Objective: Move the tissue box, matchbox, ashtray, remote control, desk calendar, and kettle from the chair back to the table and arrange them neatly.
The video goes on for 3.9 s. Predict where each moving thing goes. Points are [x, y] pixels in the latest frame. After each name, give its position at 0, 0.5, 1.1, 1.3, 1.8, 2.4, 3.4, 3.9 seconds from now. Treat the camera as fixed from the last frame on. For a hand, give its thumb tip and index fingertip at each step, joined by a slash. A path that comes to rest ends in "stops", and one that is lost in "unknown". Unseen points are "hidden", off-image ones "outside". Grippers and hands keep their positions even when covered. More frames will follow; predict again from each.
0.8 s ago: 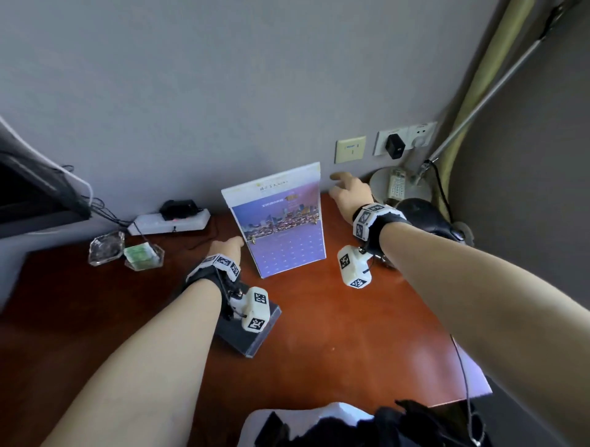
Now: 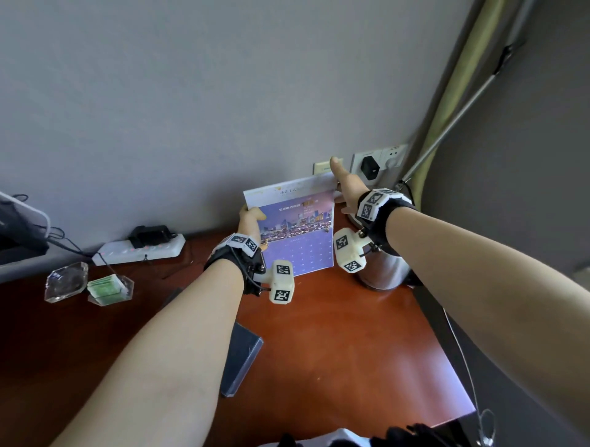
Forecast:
purple desk calendar: [295, 227] [318, 198] [324, 188] [324, 190] [326, 195] stops
left hand: [270, 216]/[266, 212] [300, 184]/[292, 182] [311, 175]/[298, 171] [309, 177]/[299, 173] [312, 183]/[304, 180] [305, 197]/[291, 197] [167, 329]/[173, 328] [102, 434]/[115, 427]
right hand: [329, 154]/[327, 181] [350, 128]/[348, 153] [359, 127]/[356, 143] [359, 127]/[356, 144] [362, 133]/[361, 149] [356, 162]/[363, 172] [277, 302]/[269, 307] [240, 374]/[243, 371]

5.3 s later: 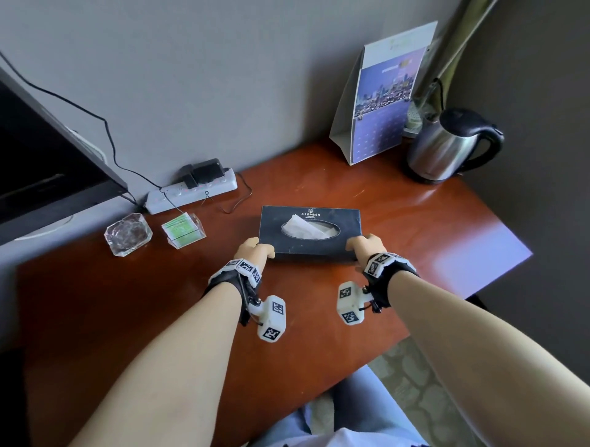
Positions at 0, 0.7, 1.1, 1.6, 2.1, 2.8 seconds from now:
dark tissue box: [310, 231] [310, 194] [309, 195] [304, 186] [298, 170] [295, 167]
left hand: [272, 254]/[262, 241] [303, 220]/[288, 210] [321, 249]/[300, 210] [324, 241]/[295, 202] [315, 218]/[288, 183] [310, 216]/[287, 174]
right hand: [344, 247]/[350, 244] [351, 197]/[357, 179] [370, 213]/[353, 183] [362, 211]/[346, 173] [352, 191]/[337, 155] [347, 188]/[333, 151]

